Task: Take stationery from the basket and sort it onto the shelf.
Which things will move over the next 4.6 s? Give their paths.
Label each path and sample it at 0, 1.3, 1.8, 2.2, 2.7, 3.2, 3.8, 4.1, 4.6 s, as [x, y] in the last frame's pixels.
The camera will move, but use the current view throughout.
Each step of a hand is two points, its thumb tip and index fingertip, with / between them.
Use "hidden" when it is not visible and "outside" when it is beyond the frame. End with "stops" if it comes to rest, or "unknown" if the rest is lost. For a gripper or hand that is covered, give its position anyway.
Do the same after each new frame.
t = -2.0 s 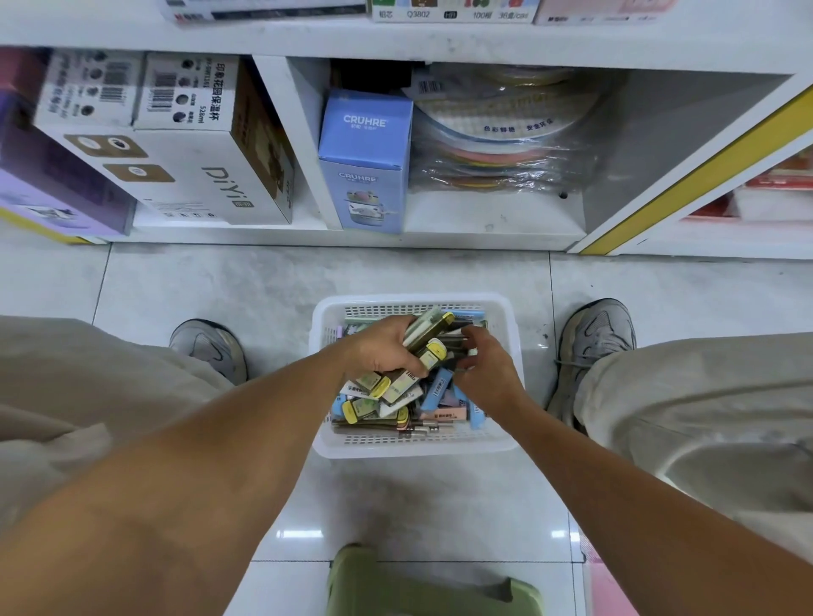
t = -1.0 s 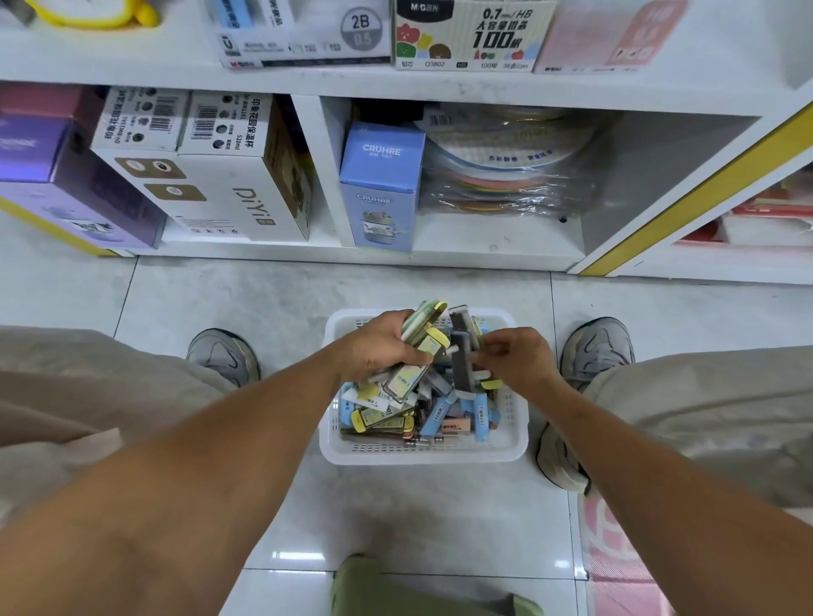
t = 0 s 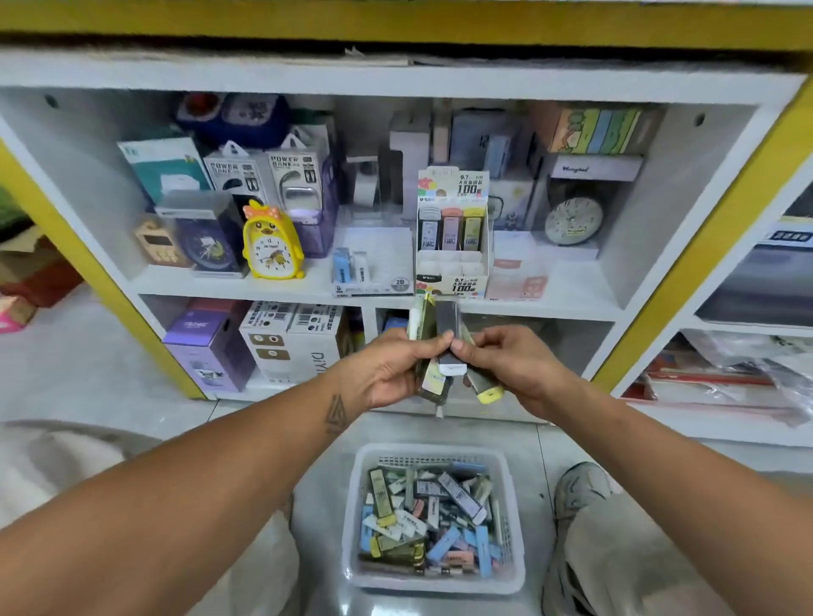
bunch of pencil lead cases: [427, 343] [405, 231] [411, 221] [399, 216] [372, 220] [376, 224] [383, 223] [399, 220] [406, 226]
yellow-capped lead case: [480, 376] [471, 215] [466, 220] [466, 220] [466, 220] hidden hidden hidden hidden
white-capped black lead case: [448, 337] [422, 224] [433, 219] [437, 188] [444, 184] [441, 205] [425, 212] stops
yellow-capped lead case: [434, 375] [416, 251] [425, 244] [414, 229] [389, 227] [392, 233] [400, 235] [422, 235] [480, 209]
left hand: [454, 345]/[458, 346] [433, 227]/[431, 227] [443, 222]/[439, 222] [428, 221]/[428, 218] [401, 224]/[400, 219] [405, 230]/[405, 224] [414, 228]/[413, 223] [431, 222]/[434, 222] [429, 232]/[432, 229]
right hand: [449, 345]/[461, 360] [480, 199]/[473, 195] [461, 198]/[459, 199] [444, 208]/[439, 194] [438, 196]/[434, 188] [439, 198]/[444, 173] [428, 205]/[423, 200] [434, 208]/[441, 214] [493, 195]/[495, 187]

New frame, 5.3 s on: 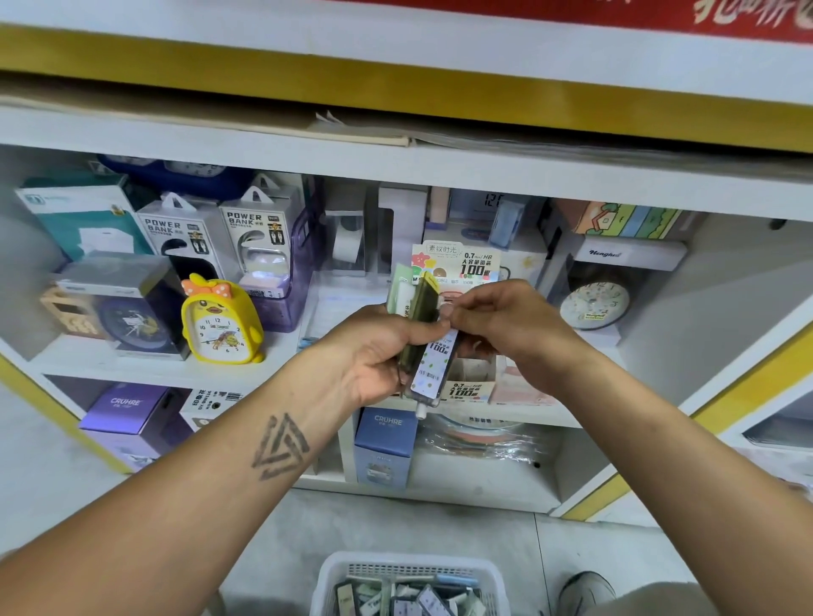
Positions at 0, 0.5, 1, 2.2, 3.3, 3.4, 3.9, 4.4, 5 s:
bunch of pencil lead cases: [412, 324] [357, 311] [366, 311] [458, 320] [451, 334] [450, 336] [390, 320] [406, 328] [405, 322]
white-capped black lead case: [434, 359] [440, 307] [420, 323] hidden hidden hidden [424, 315] stops
slim lead tube: hidden [375, 346] [389, 345] [520, 292] hidden hidden hidden hidden hidden
yellow-capped lead case: [420, 318] [358, 305] [373, 308] [462, 319] [457, 339] [458, 343] [478, 315] [484, 314] hidden
small white lead case: hidden hidden hidden hidden hidden hidden [394, 327] [411, 338] [418, 333]
left hand: [450, 332]/[449, 323] [383, 323]/[389, 321] [401, 328]/[408, 328] [487, 342]/[492, 335] [488, 365]/[489, 359] [493, 370]/[491, 359] [422, 313]/[424, 316] [444, 321]/[439, 325] [428, 322]/[433, 317]
right hand: [445, 311]/[445, 320] [457, 280]/[465, 272] [437, 305]/[426, 294] [535, 278]/[537, 271] [507, 313]/[510, 330] [478, 297]/[484, 308] [505, 294]/[499, 268] [486, 297]/[485, 288] [419, 334]/[426, 315]

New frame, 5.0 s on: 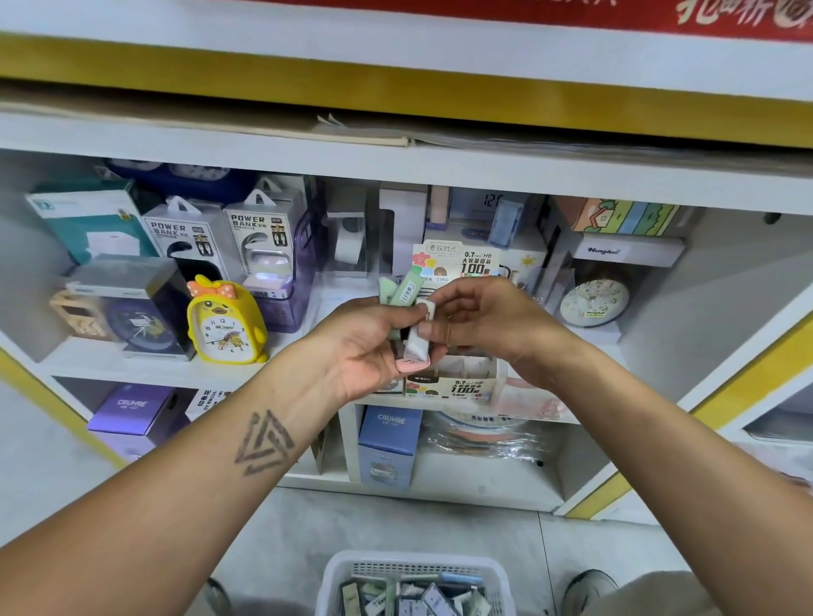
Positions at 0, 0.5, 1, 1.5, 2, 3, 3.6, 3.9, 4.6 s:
bunch of pencil lead cases: [406, 320] [305, 298] [254, 311] [255, 313] [304, 328] [387, 318] [297, 316] [288, 321] [317, 328]
small white lead case: [419, 330] [378, 310] [364, 333] [334, 356] hidden hidden [335, 363] stops
small green lead case: [406, 290] [297, 265] [247, 273] [249, 274] [320, 290] [450, 321] [361, 348] [358, 359] [359, 368]
small green lead case: [387, 291] [280, 267] [230, 275] [232, 277] [297, 290] [379, 293] [285, 291] [276, 299] [309, 311]
pink-capped black lead case: [410, 348] [314, 318] [261, 330] [263, 332] [305, 352] [388, 327] [302, 322] [294, 327] [322, 332]
left hand: [428, 319]/[433, 315] [323, 289]/[327, 290] [269, 298]/[282, 298] [273, 300]/[279, 302] [346, 320]/[342, 321] [406, 295]/[408, 306] [312, 305]/[315, 301] [300, 313]/[304, 303] [337, 324]/[343, 318]
right hand: [420, 331]/[427, 312] [381, 309]/[382, 288] [371, 317]/[360, 308] [350, 333]/[336, 334] [343, 289]/[340, 290] [460, 318]/[456, 297] [378, 338]/[368, 327] [368, 343]/[359, 340] [370, 339]/[354, 340]

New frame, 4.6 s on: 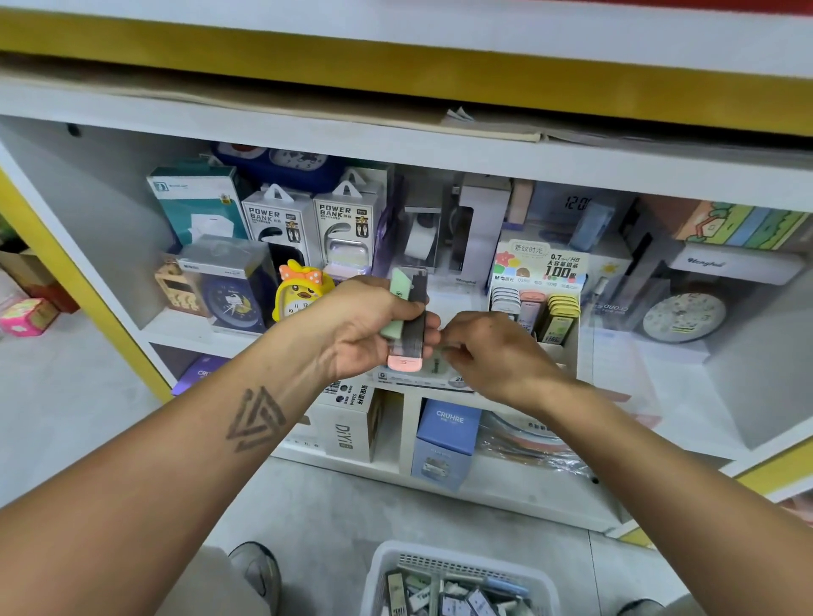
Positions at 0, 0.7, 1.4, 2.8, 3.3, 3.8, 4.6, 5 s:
small green lead case: [396, 302] [470, 308] [439, 349] hidden hidden [439, 366] stops
pink-capped black lead case: [408, 324] [413, 335] [393, 321] [540, 309] [529, 315] stops
left hand: [424, 318]/[430, 312] [435, 322]/[445, 328] [393, 308]/[404, 303] [495, 330]/[510, 306] [490, 333]/[510, 302] [454, 502]/[464, 495] outside outside
right hand: [450, 336]/[432, 335] [501, 298]/[500, 297] [456, 329]/[450, 323] [551, 293]/[548, 283] [564, 309]/[537, 284] [518, 520]/[492, 515] outside outside

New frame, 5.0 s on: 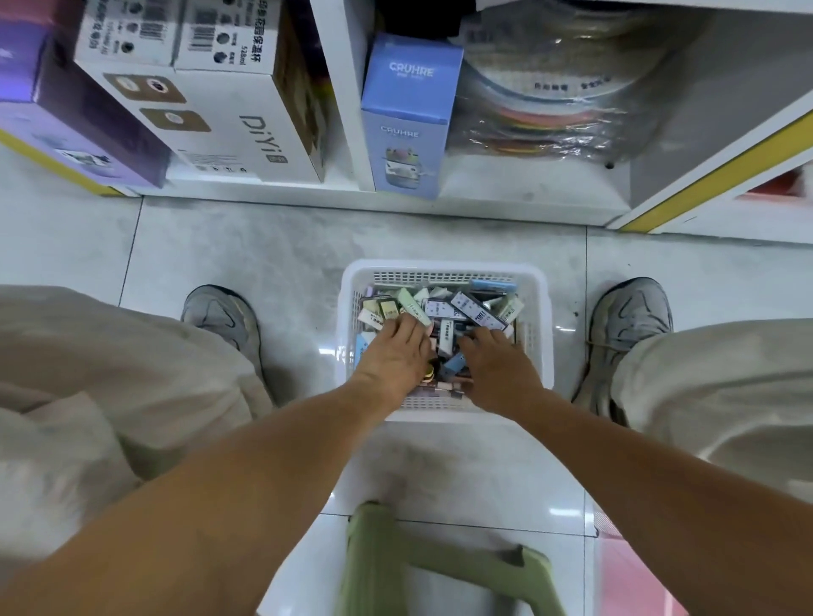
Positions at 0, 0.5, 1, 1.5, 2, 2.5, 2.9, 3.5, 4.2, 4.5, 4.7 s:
bunch of slim lead tubes and cases: hidden hidden [426, 354] [422, 351] [421, 328] [475, 161] outside outside outside outside outside
yellow-capped lead case: hidden hidden hidden hidden [435, 339] [505, 211] outside outside outside outside hidden
left hand: [399, 360]/[411, 326] [394, 359]/[402, 340] [403, 366]/[418, 347] [415, 384]/[423, 352] [424, 360]/[426, 333] [513, 242]/[532, 209] outside outside outside outside outside
right hand: [466, 384]/[463, 343] [456, 375]/[462, 339] [464, 375]/[466, 333] [477, 352]/[479, 317] [502, 345]/[488, 309] [591, 152]/[543, 143] outside unknown

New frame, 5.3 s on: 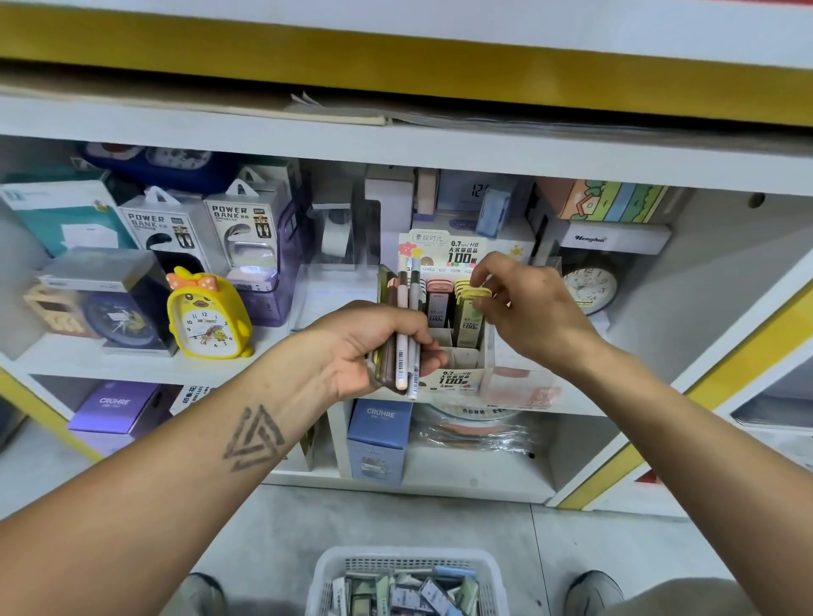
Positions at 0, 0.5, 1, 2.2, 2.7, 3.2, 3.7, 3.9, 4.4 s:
bunch of slim lead tubes and cases: [399, 330] [415, 333] [429, 326] [430, 321] [422, 324] [423, 325] [422, 323] [422, 325] [376, 298]
slim lead tube: [414, 328] [435, 335] [553, 297] [499, 301] [499, 301] [499, 301] hidden hidden hidden
slim lead tube: hidden [445, 320] [460, 315] [467, 319] [541, 295] [510, 304] [498, 311] [493, 315] hidden
small white lead case: hidden hidden hidden [453, 287] [445, 294] [459, 301] [464, 303] [465, 304] [439, 301]
left hand: [428, 350]/[433, 344] [449, 354]/[459, 347] [473, 340]/[470, 331] [466, 336]/[474, 332] [460, 338]/[463, 330] [459, 339]/[465, 328] [461, 337]/[469, 324] [461, 337]/[469, 323] [421, 299]/[424, 300]
right hand: [479, 299]/[475, 285] [455, 287]/[453, 293] [585, 246]/[587, 242] [508, 266]/[498, 260] [564, 243]/[566, 236] [526, 275]/[528, 269] [514, 287]/[502, 280] [488, 276]/[480, 271] [468, 305]/[470, 301]

